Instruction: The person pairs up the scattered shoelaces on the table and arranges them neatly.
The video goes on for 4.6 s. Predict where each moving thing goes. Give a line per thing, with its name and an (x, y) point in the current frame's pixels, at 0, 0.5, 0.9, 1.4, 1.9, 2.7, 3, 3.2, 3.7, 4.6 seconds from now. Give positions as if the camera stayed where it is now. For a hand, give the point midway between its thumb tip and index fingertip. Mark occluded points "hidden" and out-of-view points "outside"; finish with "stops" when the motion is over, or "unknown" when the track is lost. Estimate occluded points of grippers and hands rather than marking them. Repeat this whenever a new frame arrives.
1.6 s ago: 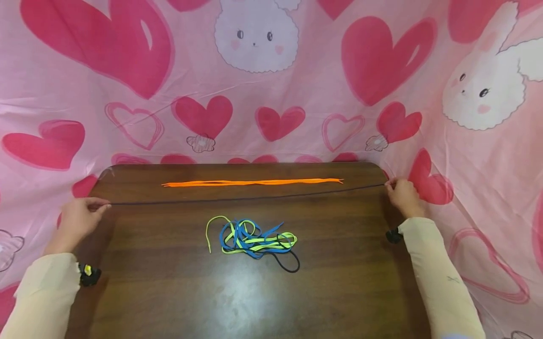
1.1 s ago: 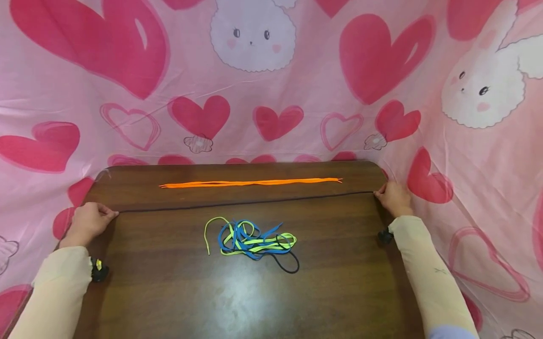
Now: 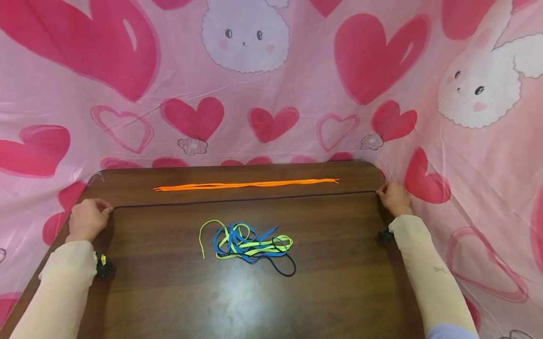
black shoelace: (282, 263) (282, 263) (282, 263) (276, 258) (268, 239) (272, 226) (273, 227) (272, 225) (264, 227) (255, 216)
left hand: (105, 209) (105, 202) (175, 209) (247, 241) (264, 247) (270, 241) (270, 233) (267, 235) (245, 233) (169, 218)
right hand: (383, 193) (371, 185) (308, 213) (271, 250) (271, 242) (270, 234) (270, 237) (273, 237) (280, 237) (301, 226)

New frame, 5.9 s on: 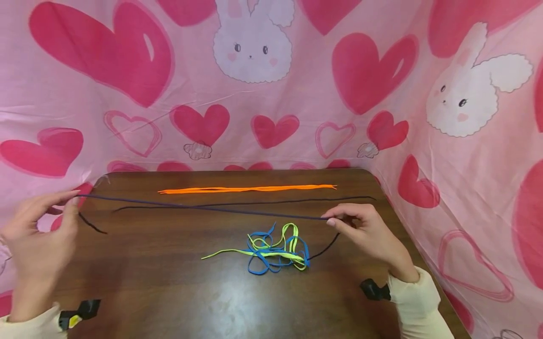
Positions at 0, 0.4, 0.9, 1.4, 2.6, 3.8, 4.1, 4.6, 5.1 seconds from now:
black shoelace: (219, 209) (220, 205) (229, 204) (232, 211) (241, 217) (242, 225) (244, 221) (247, 216) (246, 213)
left hand: (68, 192) (73, 191) (80, 196) (77, 206) (77, 215) (81, 227) (89, 229) (99, 226) (100, 224)
right hand: (328, 223) (342, 213) (364, 208) (374, 219) (395, 222) (392, 220) (388, 215) (386, 211) (383, 209)

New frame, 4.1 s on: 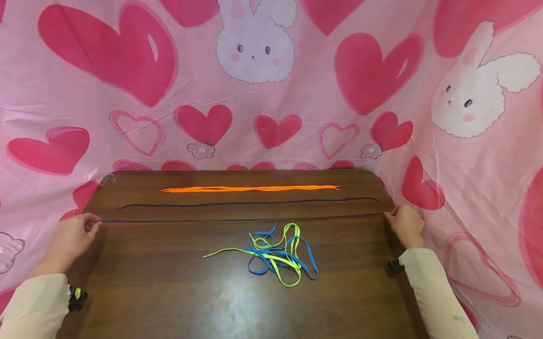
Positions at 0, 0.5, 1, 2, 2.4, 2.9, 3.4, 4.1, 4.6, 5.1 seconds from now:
black shoelace: (244, 220) (247, 214) (247, 212) (248, 204) stops
blue shoelace: (264, 254) (264, 254) (264, 254) (264, 254) (264, 254) (264, 254) (264, 254) (263, 253) (261, 237) (262, 224)
left hand: (93, 226) (103, 223) (105, 222) (109, 212) (110, 211) (128, 193) (212, 198) (254, 225) (263, 222) (261, 227)
right hand: (392, 217) (389, 212) (386, 210) (381, 205) (381, 204) (373, 194) (285, 213) (264, 238) (259, 234) (265, 229)

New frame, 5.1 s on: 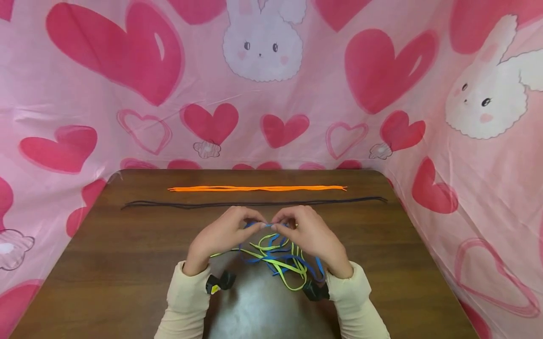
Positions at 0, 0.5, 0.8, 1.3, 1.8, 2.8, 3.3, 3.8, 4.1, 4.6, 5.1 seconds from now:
blue shoelace: (268, 225) (271, 219) (271, 217) (268, 217) (271, 228) (263, 227) (259, 223) (257, 224) (256, 218) (257, 212) (256, 212)
left hand: (267, 229) (260, 225) (256, 224) (251, 230) (229, 245) (166, 240) (149, 230) (147, 233) (149, 222) (155, 221) (157, 219)
right hand: (271, 231) (285, 223) (296, 214) (316, 205) (337, 213) (365, 218) (373, 215) (366, 215) (363, 210) (358, 211) (352, 212)

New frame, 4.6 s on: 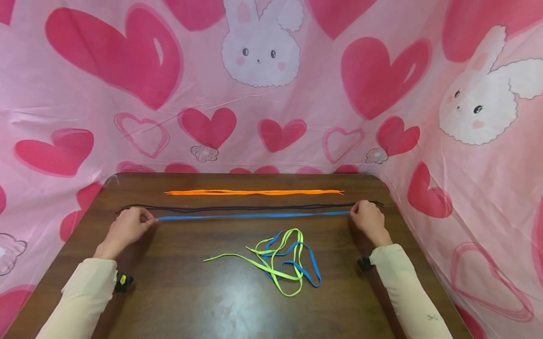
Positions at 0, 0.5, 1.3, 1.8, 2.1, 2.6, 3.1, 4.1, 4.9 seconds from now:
blue shoelace: (300, 261) (300, 261) (300, 261) (300, 261) (300, 261) (294, 246) (286, 237) (277, 229) (281, 221)
left hand: (151, 225) (153, 223) (154, 220) (195, 224) (239, 229) (281, 241) (288, 230) (272, 234) (260, 225)
right hand: (354, 215) (349, 216) (352, 215) (322, 225) (302, 244) (295, 245) (281, 248) (284, 236) (302, 225)

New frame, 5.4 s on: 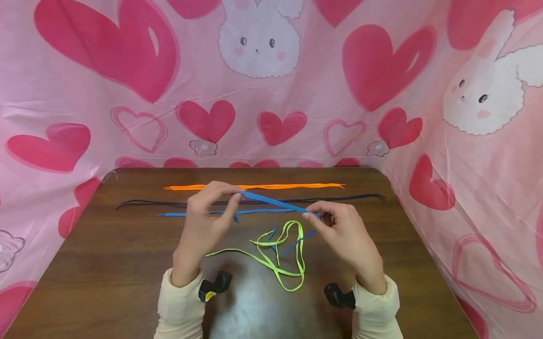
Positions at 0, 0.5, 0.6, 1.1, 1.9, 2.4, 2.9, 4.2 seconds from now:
blue shoelace: (289, 206) (290, 203) (288, 203) (282, 197) (277, 199) (266, 215) (253, 230) (248, 214)
left hand: (242, 196) (221, 184) (217, 182) (200, 176) (182, 184) (161, 206) (148, 222) (142, 217)
right hand: (305, 219) (310, 218) (313, 219) (322, 213) (342, 211) (352, 226) (356, 240) (352, 217)

